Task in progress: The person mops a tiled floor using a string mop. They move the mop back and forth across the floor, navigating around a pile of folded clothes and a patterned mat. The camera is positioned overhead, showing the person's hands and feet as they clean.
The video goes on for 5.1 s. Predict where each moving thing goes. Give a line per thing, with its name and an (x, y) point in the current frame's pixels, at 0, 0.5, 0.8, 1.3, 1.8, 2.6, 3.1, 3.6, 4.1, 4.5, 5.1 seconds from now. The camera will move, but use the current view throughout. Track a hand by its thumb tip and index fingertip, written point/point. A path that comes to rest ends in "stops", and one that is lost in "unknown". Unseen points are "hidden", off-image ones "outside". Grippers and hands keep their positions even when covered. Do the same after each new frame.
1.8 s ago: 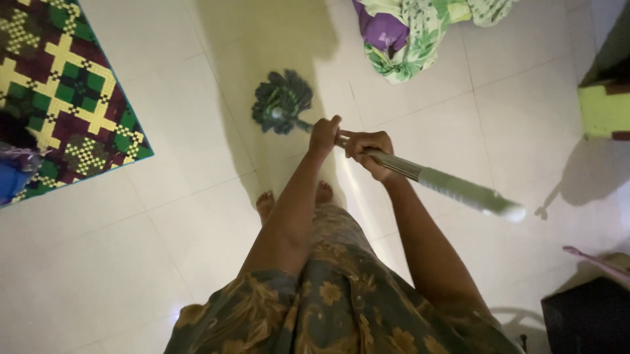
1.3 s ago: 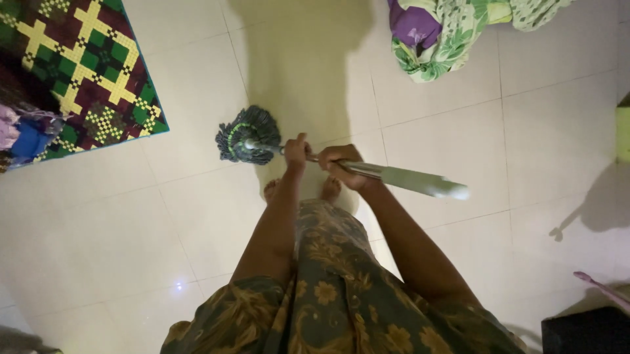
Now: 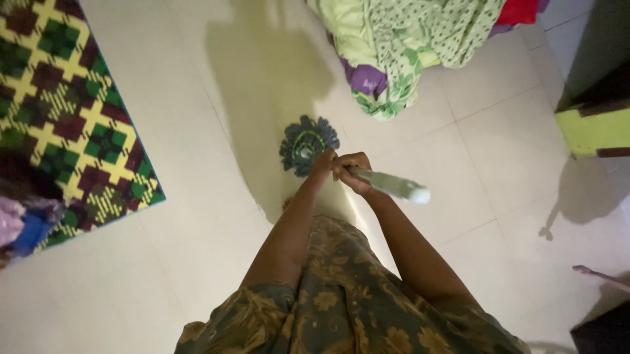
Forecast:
string mop with metal handle: (335, 165) (326, 139) (323, 132) (320, 135) (404, 134) (387, 161) (391, 171) (394, 176) (368, 187) (460, 178) (440, 180)
left hand: (338, 152)/(334, 163) (327, 135)/(327, 148) (314, 142)/(310, 149) (340, 140)/(342, 125) (424, 148)/(427, 137) (374, 173)/(362, 174) (389, 169)/(387, 166) (392, 170)/(385, 177) (361, 180)/(351, 184) (449, 178)/(441, 180) (426, 185)/(417, 176)
right hand: (330, 164)/(339, 178) (311, 137)/(325, 146) (305, 125)/(313, 140) (298, 144)/(310, 147) (393, 145)/(399, 148) (409, 144)/(416, 156) (402, 178)/(414, 184) (398, 184)/(413, 190) (388, 197)/(393, 206) (477, 191)/(489, 200) (471, 181)/(473, 190)

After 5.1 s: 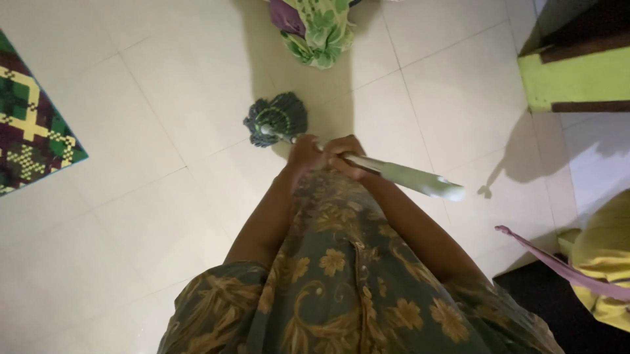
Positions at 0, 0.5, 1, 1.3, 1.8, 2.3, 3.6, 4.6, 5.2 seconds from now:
string mop with metal handle: (322, 148) (353, 119) (359, 107) (331, 123) (446, 103) (467, 101) (482, 103) (480, 112) (403, 138)
left hand: (322, 150)/(318, 139) (357, 122)/(349, 123) (363, 107)/(354, 115) (332, 131)/(327, 136) (437, 108)/(424, 111) (454, 109)/(446, 111) (464, 112)/(458, 111) (468, 118)/(461, 115) (393, 138)/(384, 127)
right hand: (327, 156)/(332, 165) (361, 122)/(367, 133) (351, 116)/(369, 126) (337, 121)/(344, 131) (477, 108)/(490, 121) (493, 109)/(503, 120) (521, 112)/(532, 121) (504, 129)/(515, 140) (436, 158)/(430, 154)

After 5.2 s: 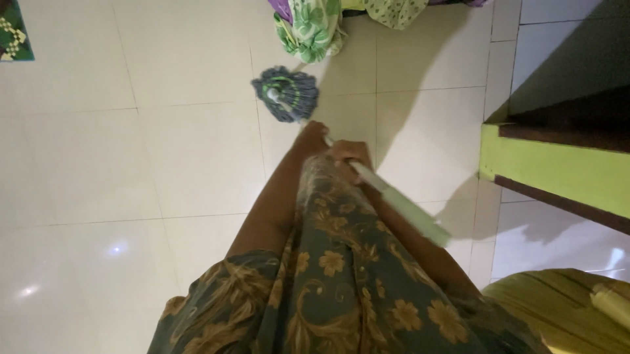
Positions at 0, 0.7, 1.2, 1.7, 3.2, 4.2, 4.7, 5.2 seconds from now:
string mop with metal handle: (330, 144) (472, 160) (481, 159) (476, 152) (554, 148) (516, 122) (617, 112) (578, 111)
left hand: (331, 144)/(328, 132) (459, 163)/(454, 158) (457, 159)/(456, 156) (451, 152)/(447, 144) (523, 154)/(516, 149) (497, 115)/(502, 116) (575, 125)/(580, 108) (538, 112)/(534, 104)
right hand: (335, 166)/(332, 161) (491, 180)/(492, 192) (515, 176)/(516, 189) (523, 165)/(521, 177) (604, 154)/(594, 164) (533, 121)/(530, 134) outside outside

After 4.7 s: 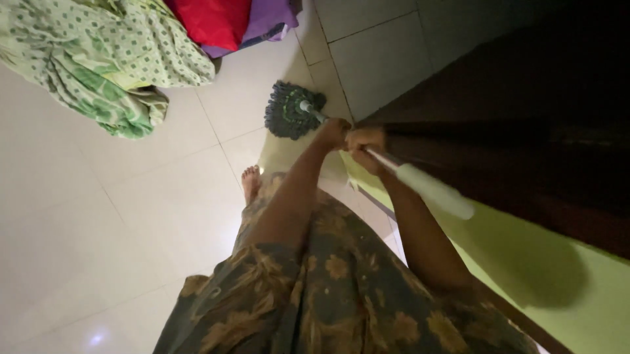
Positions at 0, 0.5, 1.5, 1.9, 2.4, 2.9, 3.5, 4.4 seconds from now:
string mop with metal handle: (348, 138) (316, 147) (337, 167) (264, 197) (326, 189) (295, 209) (329, 211) (310, 230)
left hand: (350, 145)/(353, 127) (312, 145)/(313, 135) (339, 157)/(341, 160) (271, 195)/(264, 187) (338, 178)/(328, 181) (302, 201)/(295, 204) (330, 204)/(325, 181) (306, 230)/(303, 220)
right hand: (344, 147)/(353, 156) (317, 156)/(325, 159) (332, 188)/(339, 192) (264, 217)/(268, 220) (314, 224)/(326, 227) (291, 237)/(302, 238) (334, 243)/(343, 250) (323, 260)/(325, 260)

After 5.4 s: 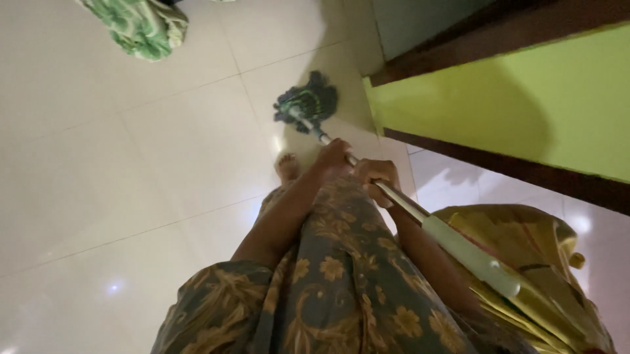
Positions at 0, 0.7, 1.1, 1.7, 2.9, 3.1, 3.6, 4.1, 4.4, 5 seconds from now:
string mop with metal handle: (352, 160) (352, 158) (351, 162) (316, 172) (329, 204) (343, 200) (331, 194) (270, 194) (226, 194) (253, 180)
left hand: (353, 167)/(352, 157) (356, 161)/(355, 152) (355, 160)/(349, 160) (314, 167)/(304, 162) (326, 200)/(322, 190) (342, 192)/(334, 187) (332, 190)/(337, 184) (276, 190)/(270, 186) (243, 188)/(237, 179) (275, 174)/(269, 171)
right hand: (359, 183)/(365, 190) (355, 172)/(354, 183) (343, 187)/(350, 196) (324, 201)/(325, 205) (345, 237)/(346, 238) (356, 231)/(354, 234) (328, 215)/(333, 227) (263, 214)/(271, 221) (205, 220)/(211, 220) (223, 210)/(232, 219)

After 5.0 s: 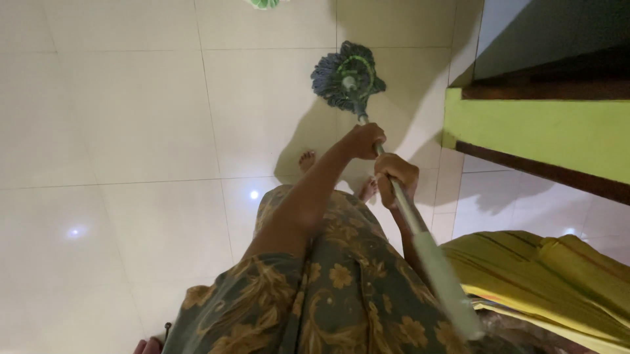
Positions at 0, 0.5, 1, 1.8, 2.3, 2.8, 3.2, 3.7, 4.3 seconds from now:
string mop with metal handle: (380, 149) (313, 143) (387, 181) (297, 160) (320, 151) (294, 134) (242, 122) (298, 127) (247, 124)
left hand: (380, 152)/(375, 147) (308, 138)/(302, 134) (382, 175)/(376, 172) (300, 153)/(294, 146) (326, 150)/(321, 146) (301, 138)/(294, 135) (252, 125)/(247, 124) (306, 125)/(300, 124) (263, 123)/(255, 124)
right hand: (377, 170)/(380, 182) (324, 157)/(326, 168) (397, 204)/(400, 219) (300, 185)/(302, 192) (311, 172)/(310, 179) (283, 151)/(289, 167) (231, 133)/(235, 144) (284, 144)/(285, 158) (229, 135)/(241, 151)

